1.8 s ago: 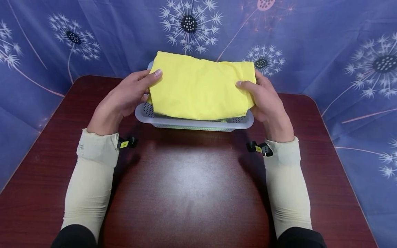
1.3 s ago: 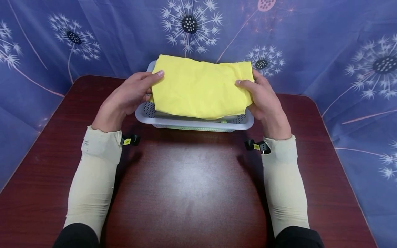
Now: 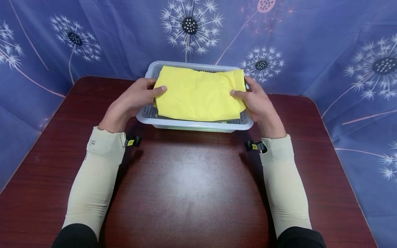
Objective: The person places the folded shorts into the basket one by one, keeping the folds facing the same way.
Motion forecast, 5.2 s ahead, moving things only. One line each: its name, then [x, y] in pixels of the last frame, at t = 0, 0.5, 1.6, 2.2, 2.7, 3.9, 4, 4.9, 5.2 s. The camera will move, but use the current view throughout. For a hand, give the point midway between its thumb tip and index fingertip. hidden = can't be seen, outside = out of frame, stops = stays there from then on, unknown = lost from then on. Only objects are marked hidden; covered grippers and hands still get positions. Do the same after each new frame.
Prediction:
left hand: [169, 87] [168, 90] [168, 92] [168, 95] [168, 96] stops
right hand: [235, 83] [234, 85] [233, 88] [234, 93] stops

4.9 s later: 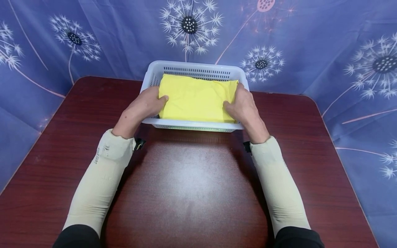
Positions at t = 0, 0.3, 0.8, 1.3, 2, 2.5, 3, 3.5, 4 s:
left hand: [166, 98] [166, 98] [166, 97] [165, 96] [165, 94] [165, 92] [164, 89] stops

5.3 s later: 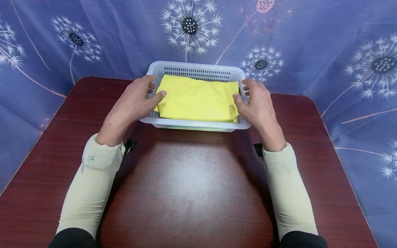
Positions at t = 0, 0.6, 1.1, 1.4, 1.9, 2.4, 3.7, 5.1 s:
left hand: [162, 84] [164, 85] [166, 86] [169, 87] [167, 96] [160, 99] [141, 100] [133, 105]
right hand: [241, 88] [240, 89] [239, 91] [240, 95] [241, 100] [245, 103] [257, 107] [261, 112]

